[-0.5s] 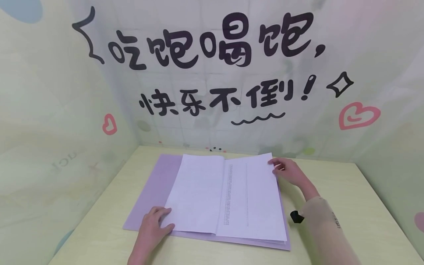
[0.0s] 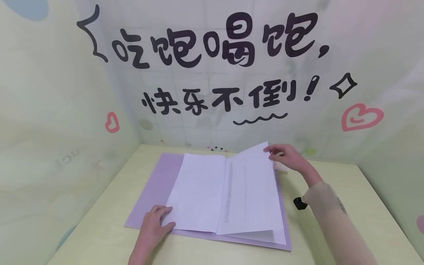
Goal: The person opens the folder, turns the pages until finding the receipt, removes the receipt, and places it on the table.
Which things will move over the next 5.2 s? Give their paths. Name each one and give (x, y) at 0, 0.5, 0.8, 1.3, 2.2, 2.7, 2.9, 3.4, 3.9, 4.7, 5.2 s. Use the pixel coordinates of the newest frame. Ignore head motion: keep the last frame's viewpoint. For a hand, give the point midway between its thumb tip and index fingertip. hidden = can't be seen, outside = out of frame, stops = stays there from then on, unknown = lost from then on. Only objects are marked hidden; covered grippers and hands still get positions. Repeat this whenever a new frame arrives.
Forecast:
white printed page: (248, 191) (239, 185) (233, 187) (217, 183) (191, 192) (192, 195) (193, 195) (194, 195) (195, 195) stops
right hand: (260, 154) (245, 141) (232, 138) (208, 139) (185, 157) (184, 167) (183, 169) (183, 172) (184, 178) (194, 163) (222, 160)

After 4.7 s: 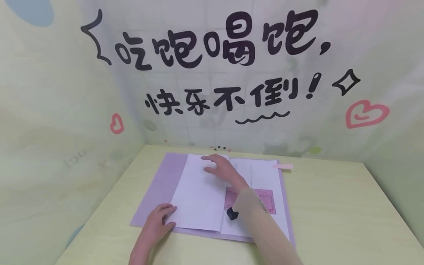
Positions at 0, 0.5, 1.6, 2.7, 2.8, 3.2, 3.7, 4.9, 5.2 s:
pink receipt: (258, 199) (258, 199) (248, 201) (248, 201) (248, 201) (249, 200) (254, 199) (305, 204) (312, 206)
right hand: (197, 163) (224, 159) (261, 196) (260, 200) (260, 199) (265, 195) (269, 195) (321, 202) (329, 203)

